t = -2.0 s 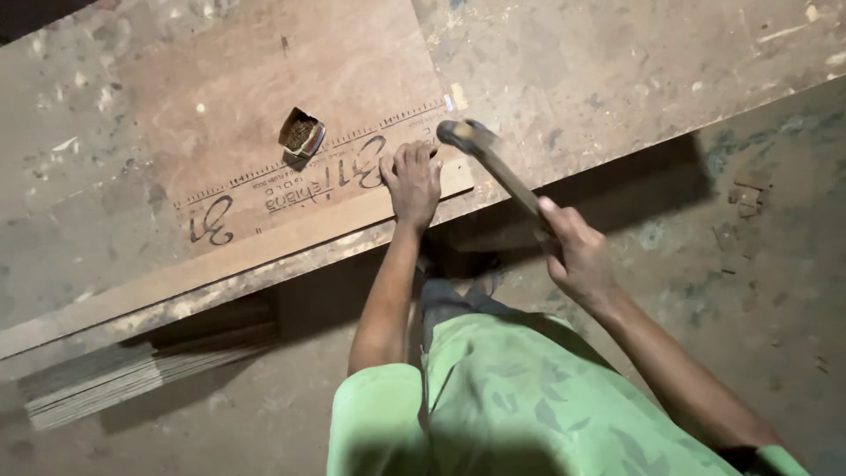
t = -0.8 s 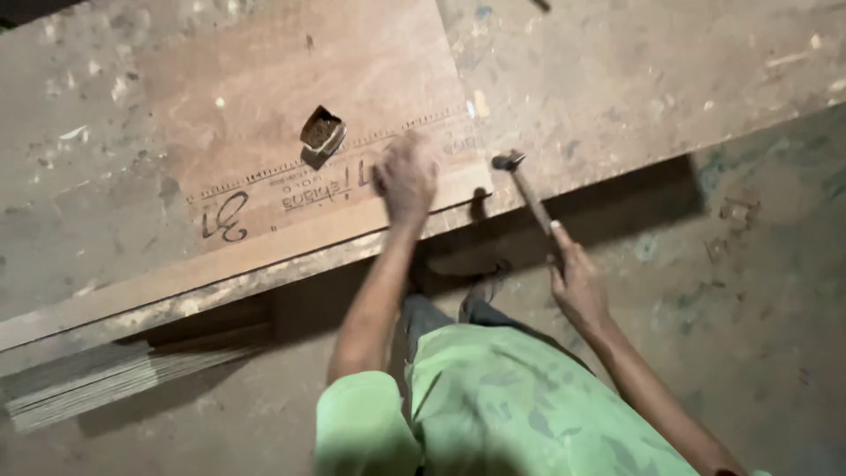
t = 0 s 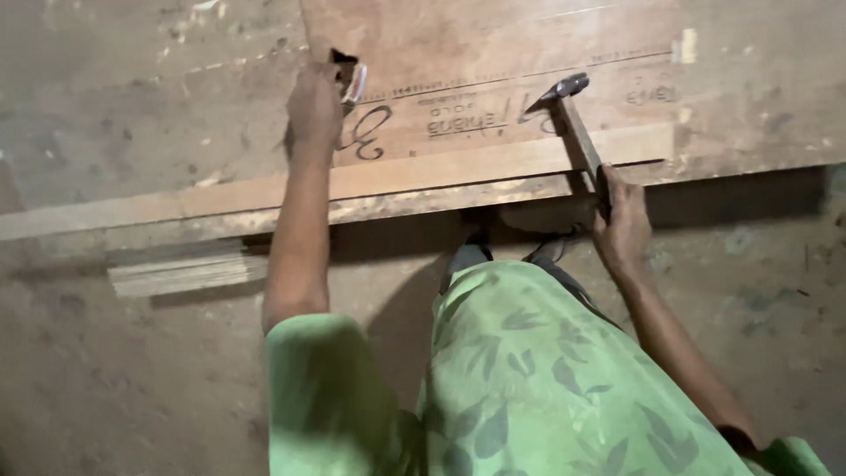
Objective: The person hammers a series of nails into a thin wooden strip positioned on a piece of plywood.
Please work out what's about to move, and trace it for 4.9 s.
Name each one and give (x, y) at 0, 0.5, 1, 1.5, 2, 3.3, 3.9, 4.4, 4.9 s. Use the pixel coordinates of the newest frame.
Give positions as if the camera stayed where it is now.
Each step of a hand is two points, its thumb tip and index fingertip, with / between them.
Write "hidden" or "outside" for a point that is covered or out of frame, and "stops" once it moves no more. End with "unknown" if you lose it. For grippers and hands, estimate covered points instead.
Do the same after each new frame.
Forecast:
hammer with wooden handle: (584, 145) (596, 140) (610, 172) (613, 172) (615, 172) (587, 224) (604, 206) (558, 174) (582, 186)
small open cardboard box of nails: (346, 79) (356, 70) (376, 83) (384, 89) (376, 86) (374, 42) stops
left hand: (331, 71)/(334, 69) (347, 79)/(344, 64) (368, 77)/(370, 74) (383, 81)/(378, 68) (385, 85)/(380, 77) (499, 141)/(498, 131) (505, 137)/(504, 130) (501, 141)/(502, 124) (507, 145)/(497, 116)
right hand: (598, 207)/(611, 170) (601, 212)/(623, 174) (600, 227)/(629, 188) (602, 229)/(630, 190) (608, 226)/(634, 189) (587, 269)/(596, 262) (606, 252)/(620, 224) (586, 237)/(581, 188) (594, 236)/(601, 201)

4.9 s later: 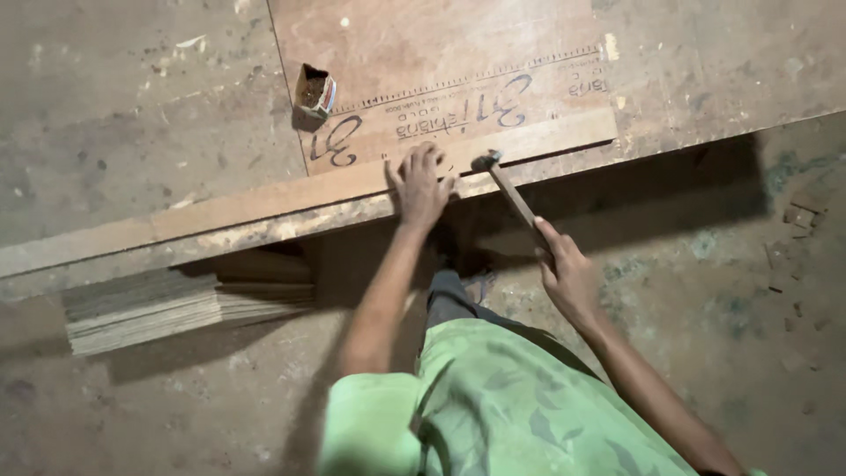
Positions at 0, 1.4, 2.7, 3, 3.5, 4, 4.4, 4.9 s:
hammer with wooden handle: (521, 208) (498, 193) (530, 213) (579, 220) (648, 236) (682, 238) (680, 263) (680, 263)
small open cardboard box of nails: (315, 93) (315, 93) (315, 93) (355, 119) (463, 139) (428, 184) (407, 182) (407, 185)
thin wooden glue stick: hidden hidden hidden hidden hidden (822, 16) (822, 16) outside
left hand: (453, 178)/(440, 153) (438, 186)/(435, 142) (383, 132)/(369, 98) (362, 123)/(342, 93) (452, 139)/(450, 127) (426, 173)/(421, 170) (399, 181)/(394, 172) (397, 185)/(393, 175)
right hand: (539, 253)/(539, 219) (533, 245)/(525, 208) (556, 265)/(557, 229) (573, 271)/(589, 240) (607, 269)/(627, 248) (651, 255)/(671, 235) (727, 46)/(761, 13) (781, 3)/outside

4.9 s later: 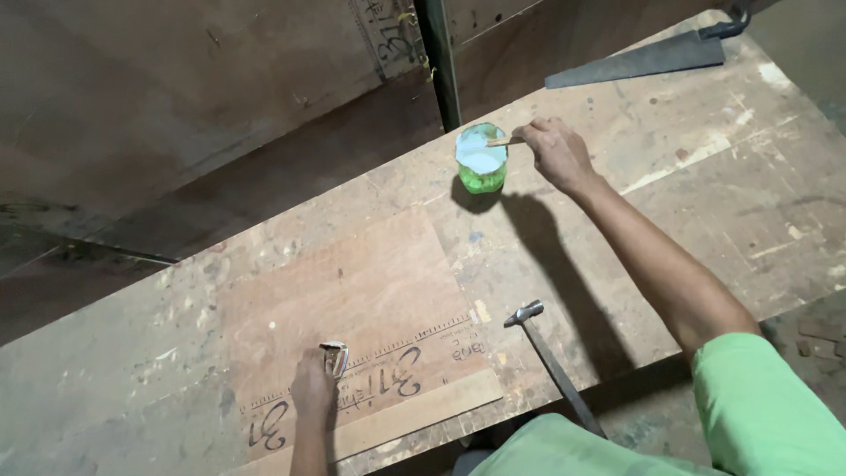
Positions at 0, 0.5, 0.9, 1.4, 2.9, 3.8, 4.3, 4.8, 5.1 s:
hammer with wooden handle: (553, 366) (553, 366) (553, 366) (558, 330) (555, 369) (437, 348) (430, 342) (440, 338) (443, 347)
small open cardboard box of nails: (334, 358) (332, 362) (324, 368) (305, 292) stops
left hand: (326, 361)/(323, 353) (324, 361)/(321, 355) (319, 369)/(312, 358) (366, 335)/(367, 321) (428, 322)/(425, 318) (426, 324)/(421, 319) (418, 324)/(412, 316) (407, 328)/(393, 314) (406, 327)/(392, 313)
right hand: (540, 146)/(517, 139) (548, 154)/(521, 142) (534, 148)/(516, 134) (591, 364)/(610, 329) (575, 419)/(584, 421) (503, 384)/(482, 348) (502, 384)/(481, 349) (506, 385)/(489, 356) (514, 390)/(485, 351)

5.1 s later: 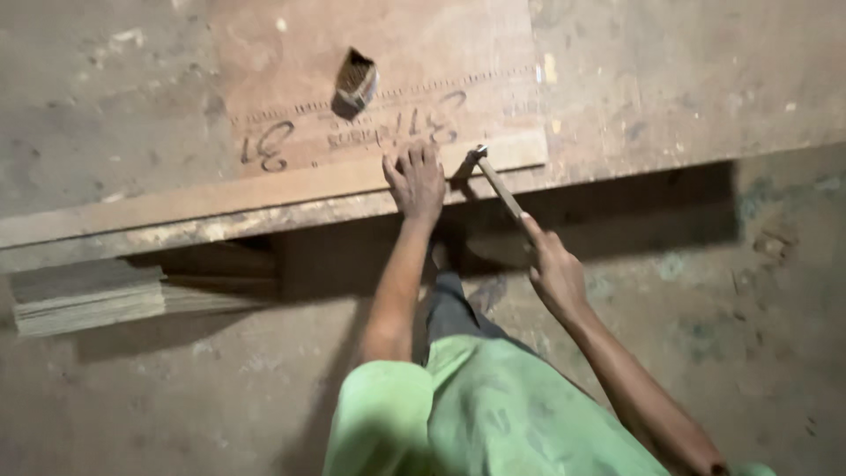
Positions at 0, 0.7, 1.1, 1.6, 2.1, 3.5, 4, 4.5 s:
hammer with wooden handle: (508, 201) (509, 212) (610, 195) (606, 212) (600, 208) (569, 210) (528, 226) (493, 214)
small open cardboard box of nails: (356, 81) (356, 81) (356, 81) (387, 87) (389, 84) (421, 63) stops
left hand: (440, 161)/(431, 141) (445, 164)/(436, 142) (365, 106)/(363, 90) (374, 89)/(375, 83) (386, 85)/(379, 76) (320, 170)/(315, 158) (378, 175)/(377, 166) (391, 172)/(389, 169)
right hand: (539, 259)/(531, 215) (538, 261)/(530, 223) (599, 242)/(620, 208) (591, 237)/(618, 209) (581, 238)/(610, 209) (561, 244)/(585, 213) (527, 265)/(544, 234) (499, 258)/(510, 223)

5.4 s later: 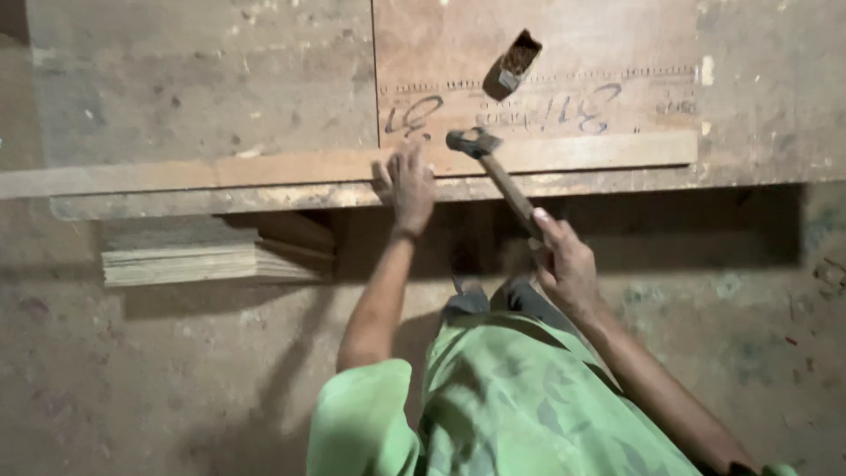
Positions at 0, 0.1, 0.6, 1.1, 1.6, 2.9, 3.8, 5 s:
hammer with wooden handle: (512, 193) (521, 204) (527, 207) (504, 212) (660, 223) (696, 263) (699, 261) (658, 209)
small open cardboard box of nails: (520, 59) (520, 59) (520, 59) (520, 59) (520, 59) (499, 82) (527, 78) (527, 78)
left hand: (436, 169)/(428, 147) (432, 169)/(421, 143) (435, 172)/(423, 147) (430, 172)/(418, 146) (500, 97)/(499, 82) (484, 82)/(483, 73) (545, 109)/(544, 111) (593, 165)/(597, 158)
right hand: (534, 246)/(538, 213) (537, 247)/(540, 215) (543, 243)/(536, 221) (529, 250)/(522, 216) (648, 260)/(672, 230) (680, 285)/(703, 269) (680, 281)/(702, 264) (657, 253)/(674, 219)

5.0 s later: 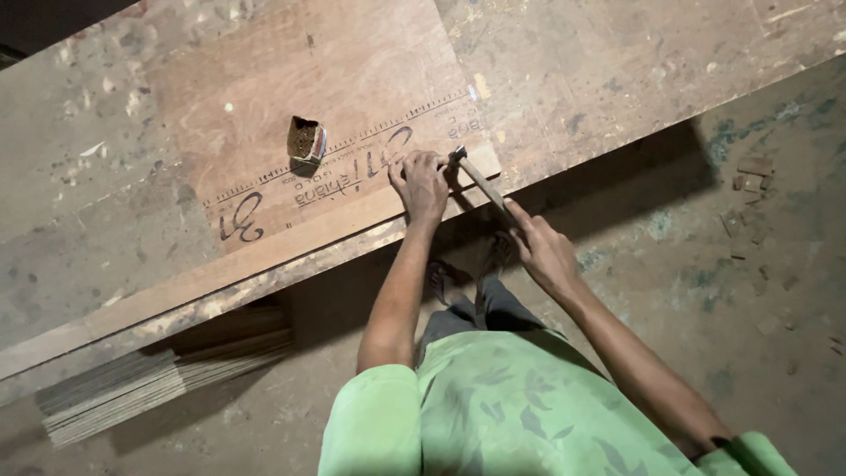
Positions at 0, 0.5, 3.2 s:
hammer with wooden handle: (493, 194) (492, 195) (523, 162)
left hand: (444, 169)/(445, 161) (437, 175)/(423, 157) unknown
right hand: (512, 234)/(510, 199) (519, 235)/(516, 200) (543, 222)/(557, 196)

